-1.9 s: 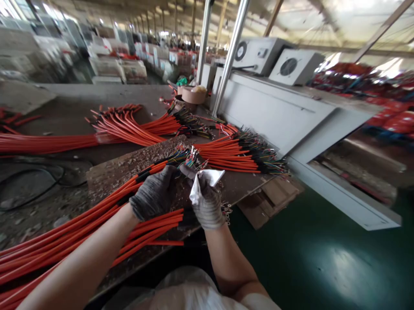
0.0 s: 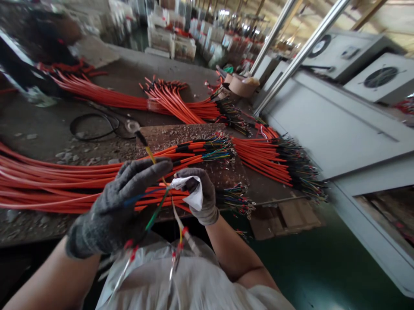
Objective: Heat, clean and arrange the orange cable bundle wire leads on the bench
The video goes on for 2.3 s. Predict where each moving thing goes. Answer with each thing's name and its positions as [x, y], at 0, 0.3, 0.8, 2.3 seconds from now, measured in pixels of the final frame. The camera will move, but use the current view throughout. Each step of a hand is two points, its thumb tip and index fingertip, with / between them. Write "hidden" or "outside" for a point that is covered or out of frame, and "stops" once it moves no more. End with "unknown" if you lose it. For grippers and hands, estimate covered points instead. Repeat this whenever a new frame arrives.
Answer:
white cleaning cloth: [192, 191] [196, 168] [191, 165] [275, 179]
orange cable with colored leads: [167, 187] [169, 177] [171, 178] [187, 182]
left hand: [167, 205]/[174, 166] [174, 132]/[173, 135] [168, 129]/[165, 140] [155, 184]/[157, 179]
right hand: [184, 182]/[181, 175] [190, 159]/[187, 154] [183, 159]/[178, 153] [263, 170]/[246, 160]

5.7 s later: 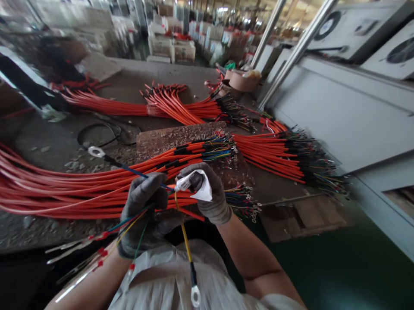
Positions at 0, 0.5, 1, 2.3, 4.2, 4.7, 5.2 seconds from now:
white cleaning cloth: [199, 185] [199, 174] [193, 166] [272, 177] [243, 151] [192, 172] [172, 200]
orange cable with colored leads: [172, 189] [172, 185] [170, 183] [192, 186] hidden hidden hidden
orange cable with colored leads: hidden hidden hidden hidden [180, 170] [157, 180] [148, 190]
left hand: [180, 214]/[160, 175] [165, 147]/[170, 143] [160, 135]/[166, 140] [166, 188]/[165, 187] unknown
right hand: [191, 177]/[183, 176] [189, 168]/[187, 160] [187, 163]/[182, 159] [260, 168]/[242, 162] [236, 143]/[223, 143] [189, 166]/[180, 166] [157, 195]/[157, 184]

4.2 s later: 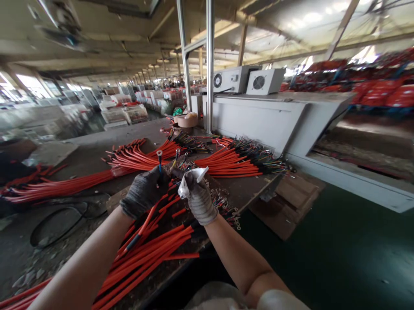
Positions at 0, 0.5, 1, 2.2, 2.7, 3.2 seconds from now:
white cleaning cloth: [192, 178] [162, 214] [145, 248] [168, 227] [186, 244] [211, 195]
orange cable with colored leads: [149, 217] [130, 237] [121, 251] [139, 238] [161, 242] [163, 224]
right hand: [183, 176]/[178, 179] [156, 210]/[151, 214] [130, 251]/[128, 241] [151, 233]/[150, 226] [174, 251]/[171, 255] [194, 194]/[189, 199]

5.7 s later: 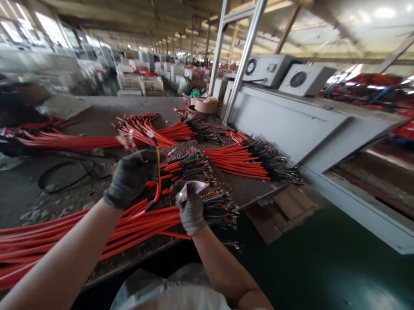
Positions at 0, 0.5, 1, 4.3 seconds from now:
white cleaning cloth: [192, 189] [170, 205] [173, 194] [248, 209]
orange cable with colored leads: [157, 194] [141, 214] [147, 206] hidden
right hand: [186, 180]/[175, 185] [159, 198]/[154, 199] [162, 194]/[160, 194] [242, 198]/[230, 211]

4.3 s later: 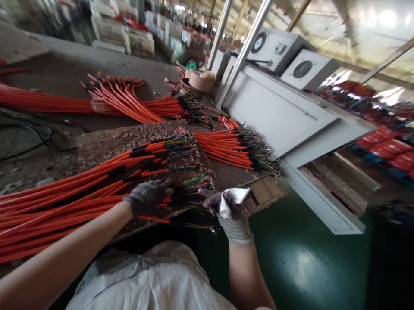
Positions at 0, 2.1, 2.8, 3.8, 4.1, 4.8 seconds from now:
white cleaning cloth: [232, 199] [170, 205] [163, 186] [184, 206] [184, 221] [200, 190]
orange cable with colored leads: [162, 195] [142, 196] [133, 189] [139, 203] [153, 206] [158, 188]
left hand: [169, 187]/[170, 182] [104, 189]/[137, 171] [133, 192]/[132, 160] [157, 241]/[164, 237] [188, 285]/[193, 289] [140, 194]/[136, 181]
right hand: [226, 188]/[213, 200] [165, 193]/[160, 188] [150, 186]/[152, 192] [166, 203]/[164, 199] [168, 218]/[165, 220] [186, 184]/[180, 182]

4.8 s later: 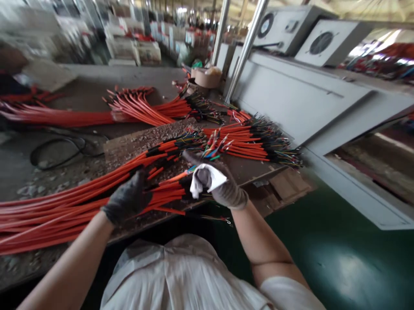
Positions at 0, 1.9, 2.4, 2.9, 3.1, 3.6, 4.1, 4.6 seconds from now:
white cleaning cloth: [208, 177] hidden [195, 163] [172, 186] [167, 188] [160, 161] [145, 160] [180, 198]
orange cable with colored leads: hidden [162, 171] [151, 161] [149, 183] [144, 184] [127, 170] [126, 173] [150, 187]
left hand: [157, 187]/[153, 175] [182, 156]/[186, 151] [168, 147]/[168, 146] unknown

